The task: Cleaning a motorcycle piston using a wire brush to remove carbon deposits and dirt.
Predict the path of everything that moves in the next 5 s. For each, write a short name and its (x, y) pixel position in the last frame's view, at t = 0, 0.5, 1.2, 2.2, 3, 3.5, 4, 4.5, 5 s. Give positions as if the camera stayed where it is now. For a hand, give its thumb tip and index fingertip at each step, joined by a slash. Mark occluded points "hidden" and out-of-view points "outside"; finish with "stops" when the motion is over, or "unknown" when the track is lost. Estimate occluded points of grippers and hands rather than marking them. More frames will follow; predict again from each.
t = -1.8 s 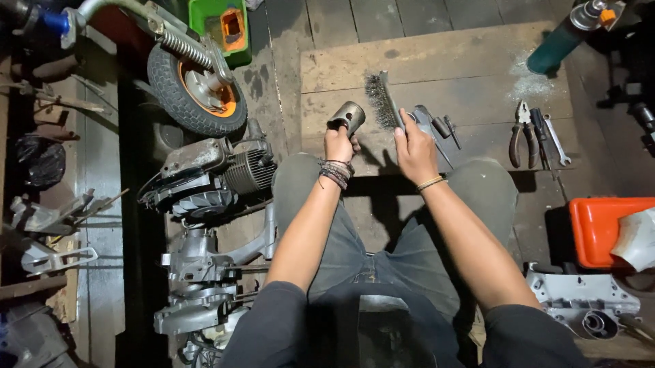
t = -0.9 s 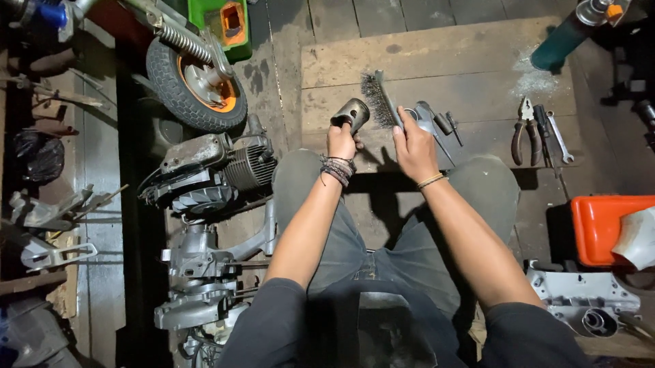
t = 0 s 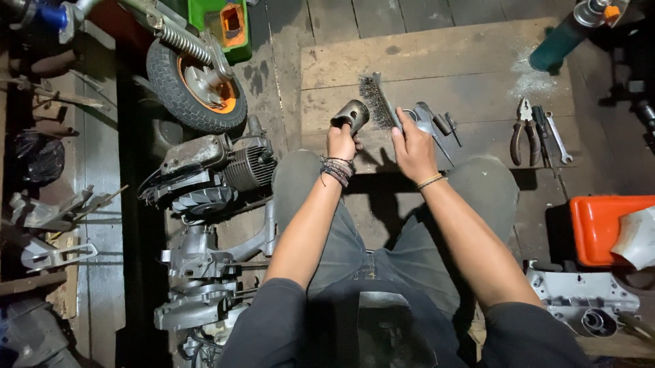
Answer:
metal motorcycle piston: (351, 117) (379, 132) (353, 116) (352, 115) (373, 124) (372, 123) (374, 125) (377, 129) (366, 128)
left hand: (348, 123)/(353, 127) (373, 139)/(364, 131) (354, 124)/(348, 119) (351, 123)/(348, 118) (371, 131)/(369, 132) (369, 128)/(365, 133) (371, 131)/(367, 129) (371, 135)/(371, 137) (368, 133)/(365, 135)

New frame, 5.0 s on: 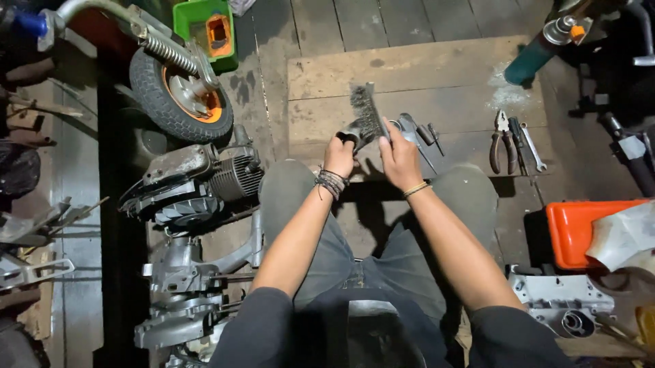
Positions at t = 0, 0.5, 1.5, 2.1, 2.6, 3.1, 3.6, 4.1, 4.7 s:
metal motorcycle piston: (355, 135) (359, 136) (354, 129) (346, 128) (357, 139) (351, 132) (338, 128) (340, 126) (354, 133)
left hand: (357, 140)/(354, 142) (354, 143)/(355, 142) (348, 136)/(352, 135) (352, 134)/(345, 128) (356, 140)/(352, 144) (350, 139)/(354, 144) (334, 134)/(342, 139) (334, 134)/(344, 138) (356, 139)/(358, 145)

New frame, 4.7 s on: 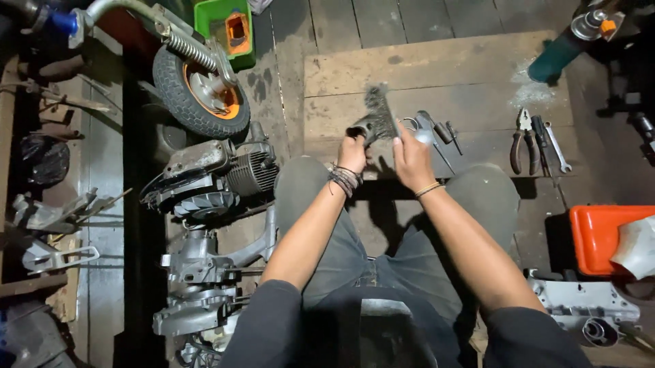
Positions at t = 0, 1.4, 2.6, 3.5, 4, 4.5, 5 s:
metal motorcycle piston: (363, 130) (358, 125) (348, 121) (358, 123) (356, 121) (355, 120) (360, 124)
wire brush: (384, 113) (394, 102) (384, 109) (382, 112) (393, 103) (388, 107) (397, 102)
left hand: (365, 136)/(368, 142) (353, 131)/(356, 130) (342, 127)/(351, 129) (358, 128)/(362, 126) (351, 130)/(351, 125) (350, 130)/(352, 128) (353, 130)/(358, 130)
right hand: (399, 141)/(396, 123) (406, 132)/(406, 113) (401, 138)/(403, 113) (399, 138)/(398, 113) (407, 134)/(409, 109) (403, 136)/(404, 113) (410, 133)/(411, 111)

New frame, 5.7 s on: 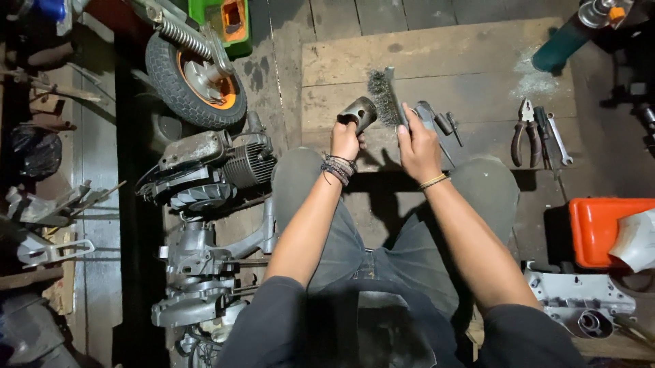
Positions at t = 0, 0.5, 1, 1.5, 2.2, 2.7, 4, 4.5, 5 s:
metal motorcycle piston: (357, 113) (356, 116) (356, 118) (360, 115) (371, 129) (375, 128) (367, 115) (382, 134) (381, 133)
wire brush: (388, 99) (383, 105) (381, 107) (380, 102) (382, 102) (387, 99) (407, 89) (392, 100) (393, 96)
left hand: (353, 123)/(356, 121) (352, 124)/(356, 125) (353, 124)/(358, 124) (361, 118)/(362, 118) (365, 127)/(364, 132) (371, 133)/(371, 135) (362, 124)/(364, 123) (373, 139)/(370, 133) (373, 139)/(362, 125)
right hand: (404, 130)/(403, 105) (400, 134)/(400, 110) (400, 135)/(400, 112) (400, 129)/(400, 107) (398, 130)/(400, 108) (402, 130)/(402, 109) (415, 121)/(413, 105) (405, 130)/(405, 110) (406, 124)/(402, 111)

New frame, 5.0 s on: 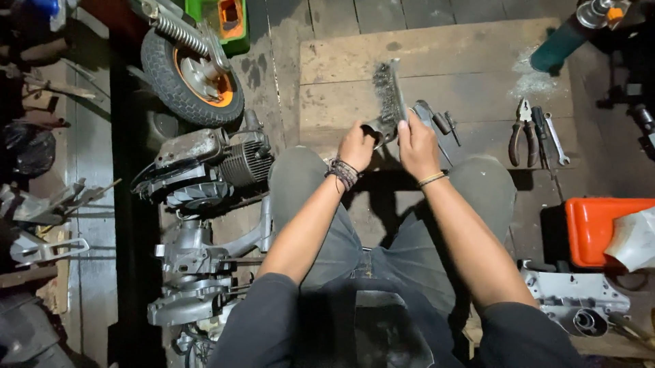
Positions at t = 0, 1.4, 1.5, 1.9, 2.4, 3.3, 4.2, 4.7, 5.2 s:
metal motorcycle piston: (380, 131) (356, 119) (350, 117) (360, 119) (359, 117) (346, 113) (336, 103) (361, 120) (363, 121)
wire brush: (392, 94) (375, 102) (372, 108) (390, 94) (381, 97) (371, 111) (371, 112) (379, 102) (381, 103)
left hand: (372, 137)/(361, 123) (356, 124)/(352, 123) (351, 120)/(349, 119) (355, 125)/(357, 128) (362, 124)/(363, 123) (345, 120)/(354, 118) (331, 113)/(343, 113) (360, 124)/(365, 123) (361, 125)/(364, 125)
right hand: (405, 122)/(401, 109) (397, 141)/(387, 109) (395, 146)/(384, 113) (407, 131)/(404, 100) (401, 130)/(396, 104) (397, 141)/(382, 116) (400, 145)/(384, 118) (401, 136)/(392, 107) (403, 138)/(394, 107)

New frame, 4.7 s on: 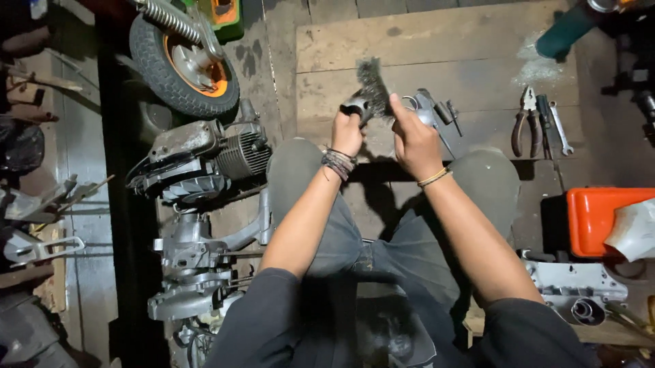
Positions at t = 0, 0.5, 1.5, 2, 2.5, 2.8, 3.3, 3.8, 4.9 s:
metal motorcycle piston: (357, 107) (360, 108) (350, 100) (357, 103) (357, 105) (360, 107) (364, 103) (338, 90) (322, 91)
wire brush: (377, 89) (379, 89) (388, 86) (388, 86) (395, 83) (395, 86) (385, 78) (377, 92) (371, 96)
left hand: (356, 111)/(361, 110) (357, 112)/(360, 112) (344, 108)/(348, 103) (351, 111)/(355, 107) (349, 110)/(356, 114) (351, 112)/(359, 114) (356, 109)/(363, 109) (331, 102)/(342, 99) (318, 102)/(327, 100)
right hand: (399, 124)/(390, 94) (401, 127)/(392, 94) (409, 122)/(404, 91) (405, 123)/(402, 91) (410, 122)/(410, 90) (410, 123)/(410, 92) (404, 117)/(400, 86) (403, 130)/(390, 98) (398, 130)/(384, 101)

